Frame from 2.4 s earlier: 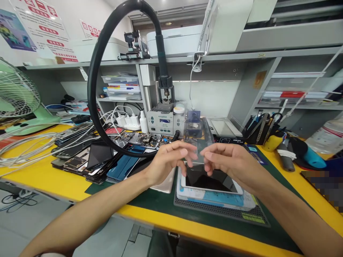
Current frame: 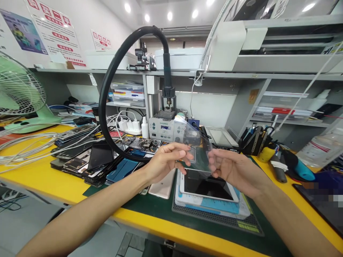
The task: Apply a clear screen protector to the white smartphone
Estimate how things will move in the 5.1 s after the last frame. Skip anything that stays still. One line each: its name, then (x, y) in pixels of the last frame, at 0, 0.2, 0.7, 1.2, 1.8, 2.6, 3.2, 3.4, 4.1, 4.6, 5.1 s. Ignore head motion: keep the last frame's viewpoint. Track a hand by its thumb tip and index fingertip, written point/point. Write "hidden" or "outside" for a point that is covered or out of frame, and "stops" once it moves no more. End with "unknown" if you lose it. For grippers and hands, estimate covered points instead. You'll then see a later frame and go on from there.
clear screen protector film: (195, 148) (195, 149) (197, 150) (198, 153) (199, 157) (197, 154) (197, 155) (197, 155) (199, 155) stops
left hand: (186, 153)/(189, 150) (187, 154)/(190, 151) (187, 154)/(191, 150) (188, 159)/(194, 155) (191, 163)/(196, 160) (193, 154)/(190, 161) (193, 154)/(187, 161) (193, 154)/(187, 162) (192, 151)/(188, 159) (189, 148)/(188, 160) (188, 147)/(188, 159)
right hand: (211, 151)/(210, 156) (210, 151)/(209, 157) (209, 152)/(210, 158) (207, 156)/(208, 162) (208, 157)/(212, 165) (211, 147)/(205, 148) (207, 151)/(205, 152) (207, 151)/(206, 152) (210, 149)/(208, 150) (213, 149)/(210, 149) (213, 147)/(212, 149)

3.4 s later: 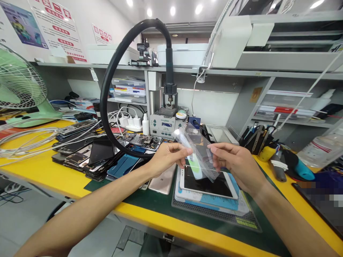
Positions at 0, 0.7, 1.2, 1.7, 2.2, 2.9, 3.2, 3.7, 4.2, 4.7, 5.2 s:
left hand: (194, 151)/(188, 158) (193, 148)/(188, 156) (191, 144)/(189, 157) (189, 143)/(189, 156) (190, 144)/(189, 155) (189, 144)/(187, 155) (189, 144)/(188, 155) (190, 147)/(187, 156) (191, 149)/(187, 157) (192, 149)/(187, 156) (193, 153)/(189, 159)
right hand: (209, 148)/(207, 149) (211, 146)/(209, 148) (214, 146)/(211, 147) (215, 144)/(213, 146) (215, 143)/(214, 147) (215, 144)/(214, 146) (215, 144)/(214, 147) (209, 147)/(208, 149) stops

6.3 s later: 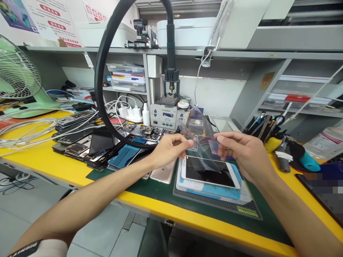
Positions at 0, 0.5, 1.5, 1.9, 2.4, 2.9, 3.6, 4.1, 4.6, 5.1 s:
clear screen protector film: (202, 141) (203, 137) (198, 133) (197, 133) (194, 132) (206, 138) (205, 138) (202, 143) (203, 141) (206, 140)
left hand: (194, 142)/(188, 150) (193, 139)/(187, 148) (171, 120)/(168, 129) (168, 128)/(162, 132) (164, 124)/(158, 128) (190, 115)/(184, 118) (187, 126)/(181, 129) (184, 126)/(181, 128) stops
right hand: (215, 137)/(213, 138) (219, 134)/(217, 137) (230, 129)/(228, 132) (229, 131)/(230, 132) (227, 134)/(228, 135) (233, 138)/(230, 140) (233, 141)/(226, 140) (228, 156)/(218, 153) (232, 157)/(227, 157) (236, 144)/(232, 144)

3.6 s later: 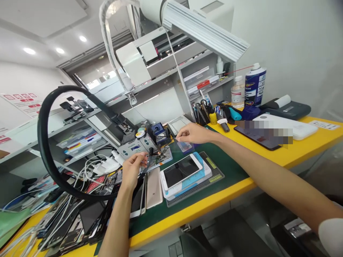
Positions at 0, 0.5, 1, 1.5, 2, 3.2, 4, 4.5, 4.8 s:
clear screen protector film: (164, 151) (163, 156) (164, 154) (166, 150) (167, 150) (168, 157) (169, 158) (171, 155) (173, 158)
left hand: (146, 153)/(147, 155) (145, 154)/(146, 155) (145, 155)/(147, 155) (146, 155)/(148, 155) (148, 155)/(149, 156) (151, 155)/(153, 157) (156, 157)/(159, 160) (157, 160)/(159, 162) (160, 167)/(160, 167)
right hand: (179, 141)/(178, 142) (178, 155)/(178, 155) (183, 153)/(184, 153) (183, 141)/(184, 141) (181, 139)/(183, 139) (177, 154)/(180, 154) (173, 156)/(180, 155) (182, 151)/(183, 149) (186, 155)/(189, 154)

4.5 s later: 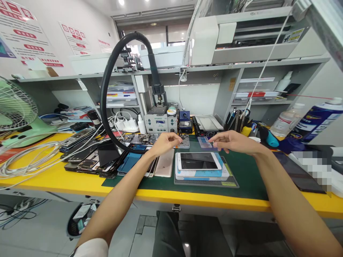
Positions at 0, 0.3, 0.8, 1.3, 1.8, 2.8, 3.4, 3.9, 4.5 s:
clear screen protector film: (196, 143) (196, 147) (196, 151) (197, 158) stops
left hand: (183, 141)/(181, 144) (181, 148)/(181, 149) (181, 152)/(181, 151) (183, 154)/(182, 155) stops
right hand: (211, 145)/(208, 144) (214, 150)/(211, 151) (213, 150)/(210, 149) (214, 152)/(210, 151) (214, 153)/(210, 152) (213, 154)/(210, 152) stops

